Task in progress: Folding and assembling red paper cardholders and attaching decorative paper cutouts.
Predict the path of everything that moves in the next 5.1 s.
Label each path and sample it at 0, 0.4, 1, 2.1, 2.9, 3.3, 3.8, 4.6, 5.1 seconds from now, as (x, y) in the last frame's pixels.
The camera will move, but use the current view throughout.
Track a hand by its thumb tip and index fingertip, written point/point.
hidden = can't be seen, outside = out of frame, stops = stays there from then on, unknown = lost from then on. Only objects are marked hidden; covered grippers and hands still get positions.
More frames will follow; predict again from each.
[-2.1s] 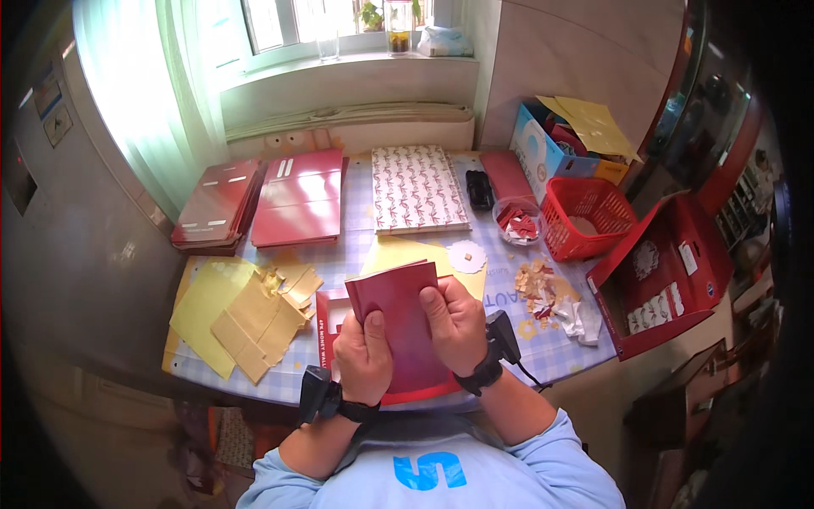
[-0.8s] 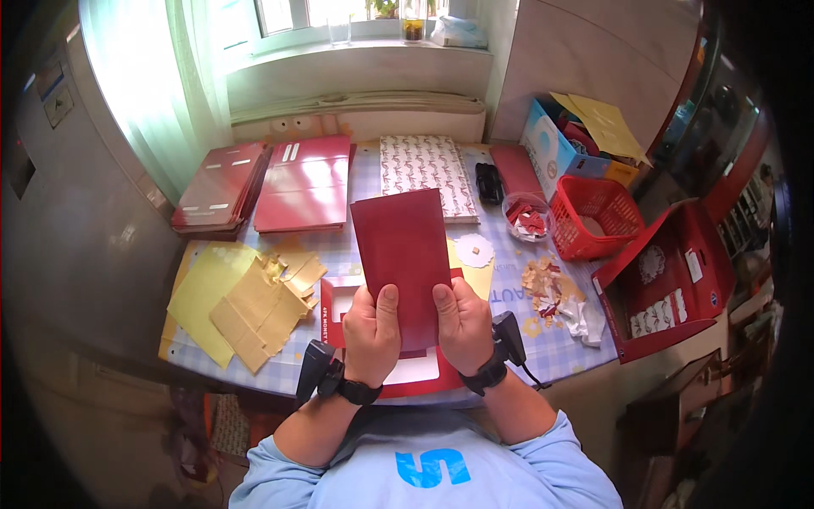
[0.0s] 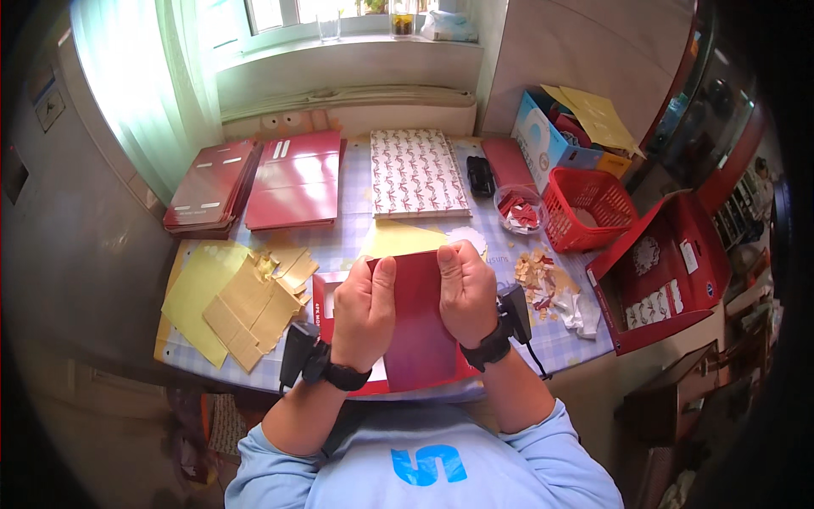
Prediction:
stack of folded red cards: (415, 318) (414, 320) (427, 327) (427, 312) (418, 269) (425, 274) (443, 282) (442, 281) (447, 272)
left hand: (387, 261)/(393, 272) (377, 261)/(379, 276) (401, 267)/(395, 284) (394, 246)/(400, 266) (398, 255)/(406, 245) (435, 308)/(448, 263) (479, 332)/(410, 256) (463, 320)/(419, 258) (438, 307)/(439, 259)
right hand: (442, 247)/(438, 263) (483, 241)/(484, 237) (475, 266)/(467, 261) (517, 273)/(516, 277) (458, 276)/(454, 282) (468, 275)/(434, 289) (468, 296)/(466, 265) (460, 283)/(453, 256) (497, 254)/(479, 246)

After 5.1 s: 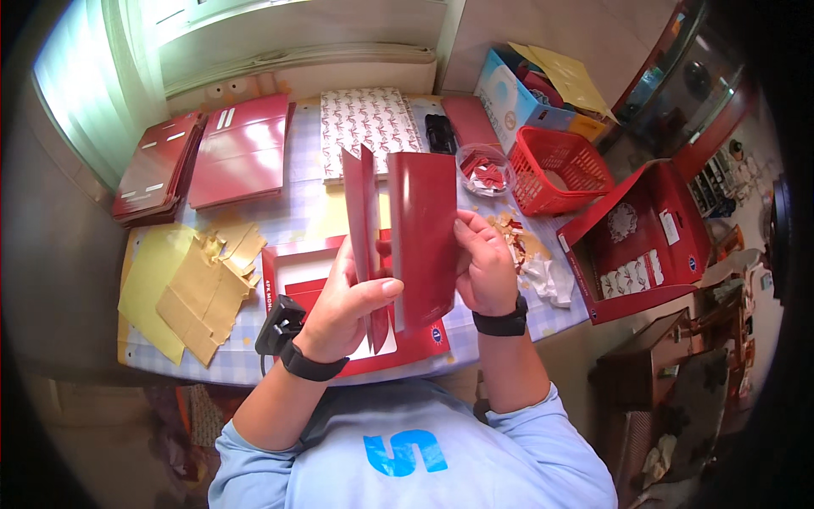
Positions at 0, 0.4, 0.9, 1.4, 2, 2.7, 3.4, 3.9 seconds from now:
stack of folded red cards: (404, 242) (438, 253) (402, 241) (386, 234) (298, 198) (297, 204) (305, 205) (307, 205)
dark red envelope: (469, 121) (469, 121) (469, 121) (469, 121) (469, 121) (469, 121) (457, 110) (457, 114)
left hand: (395, 285)/(395, 227) (442, 305)/(412, 225) (402, 304)/(388, 227) (407, 304)/(375, 221) (312, 222)/(299, 194) (322, 235)/(290, 192) stops
right hand: (461, 220)/(440, 211) (471, 227)/(429, 221) (436, 246)/(446, 219) (409, 253)/(418, 210) (477, 128)/(485, 131) (463, 135)/(480, 130) (455, 123)/(471, 117) (462, 116)/(469, 106)

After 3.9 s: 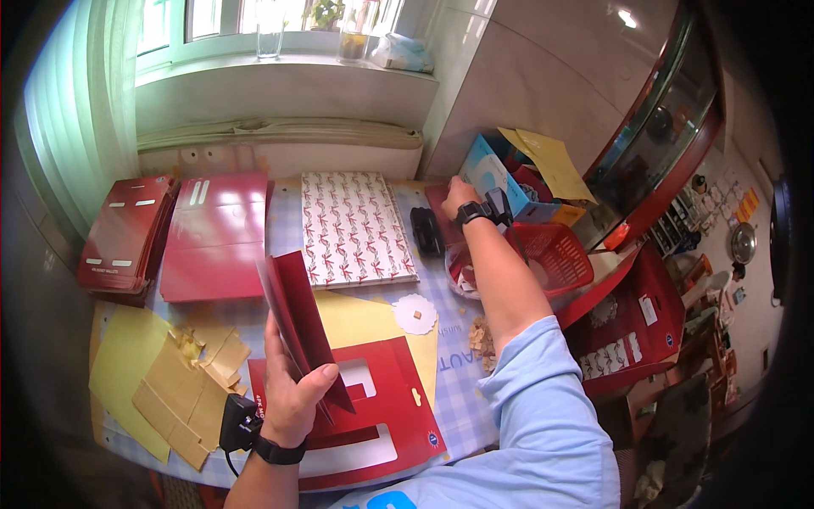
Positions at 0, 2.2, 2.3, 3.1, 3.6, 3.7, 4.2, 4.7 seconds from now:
stack of folded red cards: (301, 326) (305, 321) (303, 318) (342, 335) (354, 294) (339, 289) (340, 294) (352, 425)
dark red envelope: (441, 204) (444, 174) (441, 184) (352, 334) hidden hidden hidden hidden
left hand: (332, 368)/(284, 303) (329, 363)/(279, 298) (327, 361)/(276, 297) (386, 384)/(307, 305) (351, 336)/(326, 278) (339, 324)/(320, 277) (328, 320)/(314, 296) (337, 432)/(317, 388)
right hand: (444, 203)/(451, 190) (472, 167)/(472, 135) (473, 180)/(472, 141) (372, 349)/(373, 299) (378, 312)/(363, 288) (358, 306)/(345, 279) (351, 314)/(339, 291) (365, 421)/(344, 395)

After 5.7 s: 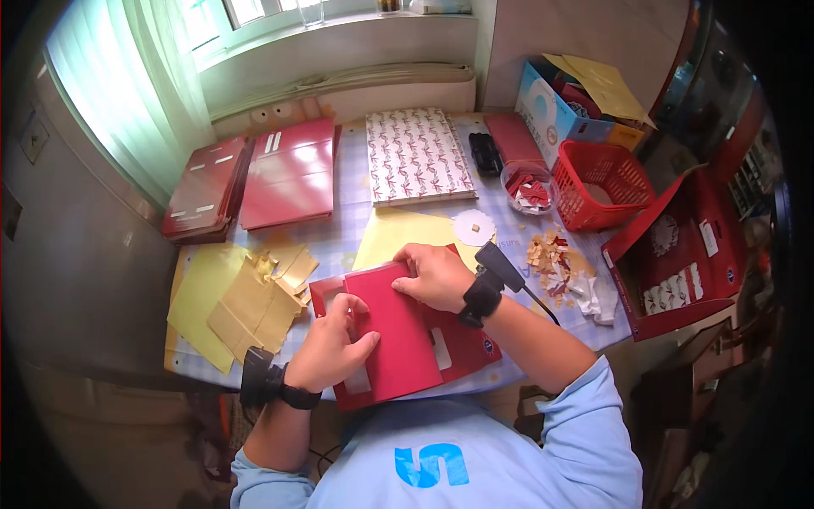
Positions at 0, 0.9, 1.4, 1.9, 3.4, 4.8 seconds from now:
patterned wreath paper cutout: hidden hidden hidden hidden (483, 216) (425, 266)
white scalloped round paper cutout: hidden hidden hidden hidden (485, 216) (429, 266)
left hand: (373, 335)/(362, 312) (362, 322)/(348, 307) (353, 279)/(347, 277) (354, 277)/(348, 278) (398, 276)/(398, 247) (412, 267)/(422, 254)
right hand: (396, 283)/(400, 261) (521, 197)/(530, 195) (576, 197)/(583, 187) (575, 203)/(588, 191) (492, 240)/(473, 173) (420, 306)/(432, 241)

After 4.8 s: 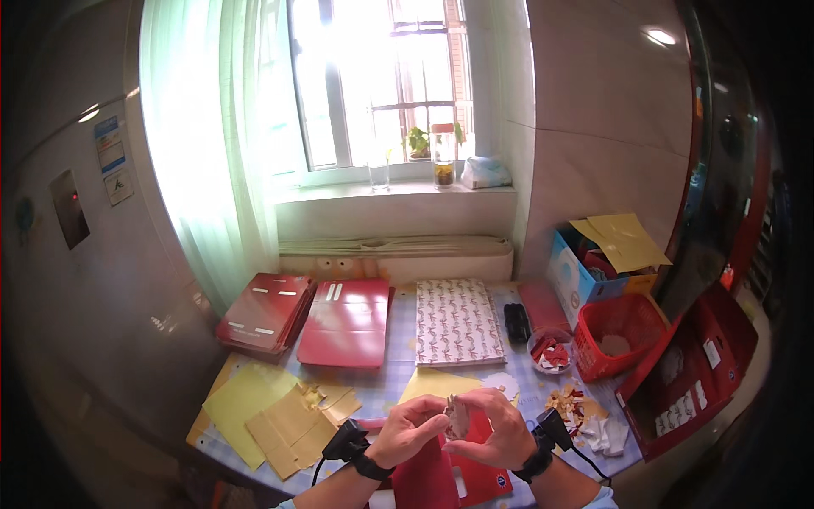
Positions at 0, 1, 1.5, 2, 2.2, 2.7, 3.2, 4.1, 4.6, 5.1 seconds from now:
patterned wreath paper cutout: (454, 417) (461, 402) (463, 408) (462, 409) (465, 406) stops
white scalloped round paper cutout: (458, 417) (464, 402) (466, 408) (465, 409) (467, 406) stops
left hand: (443, 418)/(453, 408) (453, 421)/(460, 400) (454, 428)/(459, 400) (452, 421)/(460, 400) (452, 417)/(463, 402) (450, 402)/(459, 400) (457, 415)/(465, 401) (448, 415)/(458, 407) stops
right hand: (446, 447)/(462, 399) (458, 430)/(468, 390) (460, 437)/(470, 389) (454, 438)/(466, 388) (455, 431)/(467, 388) (454, 420)/(466, 381) (458, 427)/(470, 386) (452, 428)/(467, 379) stops

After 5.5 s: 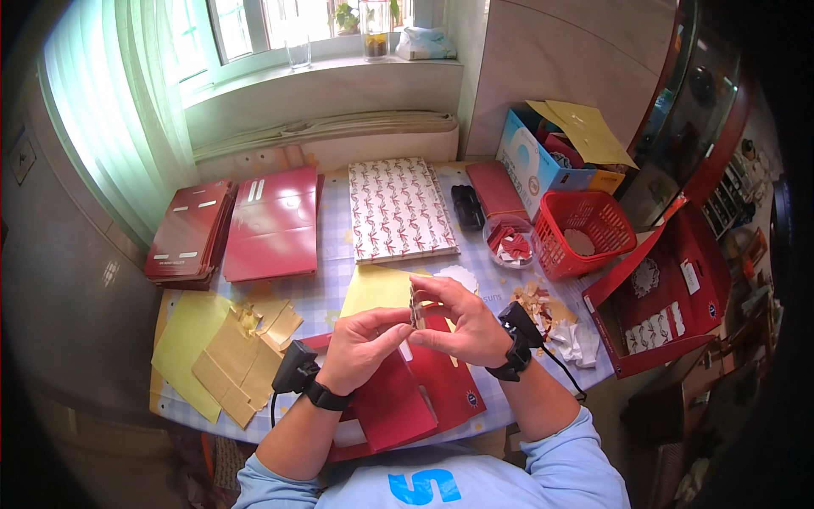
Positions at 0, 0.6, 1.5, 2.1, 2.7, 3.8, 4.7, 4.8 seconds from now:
patterned wreath paper cutout: (413, 307) (410, 309) (401, 305) (401, 308) (404, 302) (447, 334) (461, 312) (465, 309)
white scalloped round paper cutout: (417, 307) (418, 310) (415, 310) (423, 303) (477, 293) (499, 325) stops
white jagged-edged paper cutout: hidden hidden hidden hidden (480, 293) (494, 360) (494, 350) (495, 351)
left hand: (406, 330)/(415, 313) (406, 328)/(409, 304) (407, 330)/(409, 311) (389, 318)/(394, 308) (376, 302)/(383, 300) (435, 326)/(441, 287) (447, 312)/(458, 281) (451, 313)/(462, 286)
right hand: (414, 339)/(414, 278) (413, 338)/(413, 278) (416, 339)/(413, 275) (420, 335)/(423, 269) (486, 269)/(476, 273) (515, 372)/(504, 363) stops

